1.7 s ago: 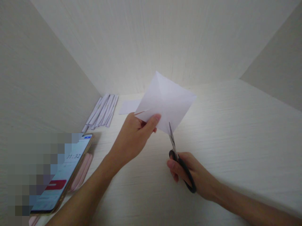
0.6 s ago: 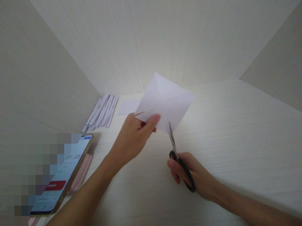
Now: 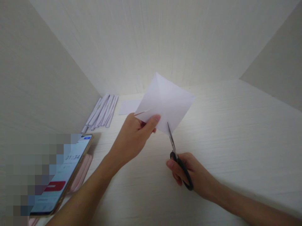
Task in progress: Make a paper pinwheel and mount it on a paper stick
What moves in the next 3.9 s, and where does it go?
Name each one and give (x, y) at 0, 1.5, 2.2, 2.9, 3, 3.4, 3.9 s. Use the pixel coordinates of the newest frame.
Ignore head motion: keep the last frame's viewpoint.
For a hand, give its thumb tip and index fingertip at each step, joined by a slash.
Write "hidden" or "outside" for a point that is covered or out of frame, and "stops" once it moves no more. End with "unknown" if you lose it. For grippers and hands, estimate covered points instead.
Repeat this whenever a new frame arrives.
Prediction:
creased white paper square: (165, 102) (174, 113) (173, 114) (173, 114) (174, 114) (174, 111) (164, 108)
black-handled scissors: (176, 154) (178, 151) (177, 150) (177, 150) (177, 150) (176, 151) (188, 144)
left hand: (158, 117)/(153, 133) (167, 126)/(159, 144) (168, 126)/(158, 144) (168, 126)/(158, 144) (168, 126)/(158, 143) (165, 122)/(161, 127) (151, 110)/(148, 109)
right hand: (165, 160)/(177, 180) (167, 154)/(175, 178) (166, 155)/(176, 180) (166, 155)/(178, 179) (165, 155)/(177, 179) (165, 156)/(175, 178) (177, 145)/(173, 165)

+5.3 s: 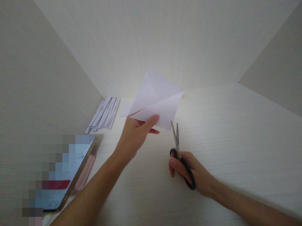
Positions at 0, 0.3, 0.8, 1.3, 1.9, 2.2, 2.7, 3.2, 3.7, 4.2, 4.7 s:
creased white paper square: (157, 99) (152, 99) (160, 102) (161, 102) (162, 102) (162, 103) (163, 104) (164, 105) (164, 105) (165, 106) (175, 115)
left hand: (162, 115)/(160, 110) (158, 113)/(157, 110) (164, 116)/(163, 116) (164, 117)/(163, 113) (165, 117)/(163, 115) (166, 117)/(164, 112) (166, 117)/(164, 112) (166, 118)/(164, 113) (166, 118)/(165, 114) (167, 119)/(166, 116) (173, 127)/(175, 126)
right hand: (167, 159)/(173, 175) (170, 155)/(176, 175) (166, 159)/(175, 176) (166, 158)/(176, 176) (165, 158)/(176, 175) (166, 158)/(176, 176) (166, 160)/(178, 177) (166, 159)/(178, 178) (166, 159)/(179, 180) (166, 158)/(179, 180) (166, 154)/(176, 174)

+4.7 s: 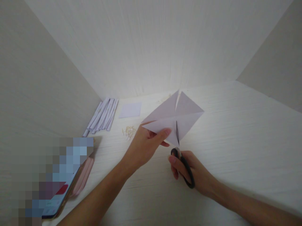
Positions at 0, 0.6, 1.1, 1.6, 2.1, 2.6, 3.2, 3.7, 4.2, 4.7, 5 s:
creased white paper square: (175, 117) (174, 117) (173, 117) (173, 117) (172, 117) (138, 100) (170, 126) (178, 120) (167, 109) (159, 104) (159, 106)
black-handled scissors: (179, 151) (179, 151) (179, 151) (179, 152) (178, 152) (178, 152) (199, 142) (210, 143) (196, 139) (177, 154) (177, 154)
left hand: (173, 129)/(175, 127) (172, 129)/(174, 128) (173, 129)/(175, 130) (173, 129)/(175, 130) (174, 131)/(173, 131) (148, 112)/(144, 105) (164, 126)/(162, 134) (177, 136)/(174, 143) (170, 127)/(168, 131) (166, 121)/(164, 120) (166, 123)/(165, 122)
right hand: (167, 156)/(176, 175) (167, 155)/(178, 177) (167, 156)/(178, 177) (167, 155)/(179, 178) (166, 157)/(176, 176) (167, 157)/(175, 176) (179, 141)/(176, 152) (181, 141)/(182, 150) (180, 144)/(174, 160) (166, 161)/(176, 178) (166, 161)/(176, 177)

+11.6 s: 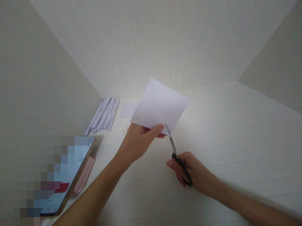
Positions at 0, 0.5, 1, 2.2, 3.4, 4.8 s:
creased white paper square: (159, 107) (163, 110) (167, 114) (168, 114) (140, 107) (154, 132)
black-handled scissors: (176, 154) (177, 152) (178, 152) (178, 152) (190, 144) (185, 134)
left hand: (165, 125)/(165, 124) (168, 127)/(168, 128) (170, 130)/(169, 133) (170, 131)/(170, 134) (153, 116)/(154, 115) (163, 138)/(162, 139)
right hand: (166, 162)/(182, 183) (165, 160)/(180, 179) (167, 157)/(180, 179) (167, 157)/(181, 179) (174, 148)/(173, 165) (169, 141)/(172, 149)

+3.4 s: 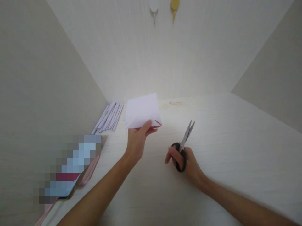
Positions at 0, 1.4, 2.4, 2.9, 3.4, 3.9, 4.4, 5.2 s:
creased white paper square: (143, 112) (153, 133) (152, 133) (154, 134) (154, 135) (155, 134) (154, 136) (133, 130)
black-handled scissors: (182, 144) (179, 136) (180, 142) (180, 141) (179, 140) (178, 140) (179, 139) (168, 145)
left hand: (153, 120)/(154, 119) (160, 139)/(160, 140) (159, 139)/(158, 138) (161, 140)/(159, 139) (161, 141)/(159, 140) (161, 141)/(159, 139) (161, 141)/(160, 142) (143, 130)/(145, 131)
right hand: (169, 147)/(167, 161) (165, 142)/(167, 149) (162, 152)/(166, 152) (162, 147)/(167, 150) (162, 146)/(167, 148) (162, 147)/(168, 149) (162, 145)/(168, 147) (164, 154)/(173, 164)

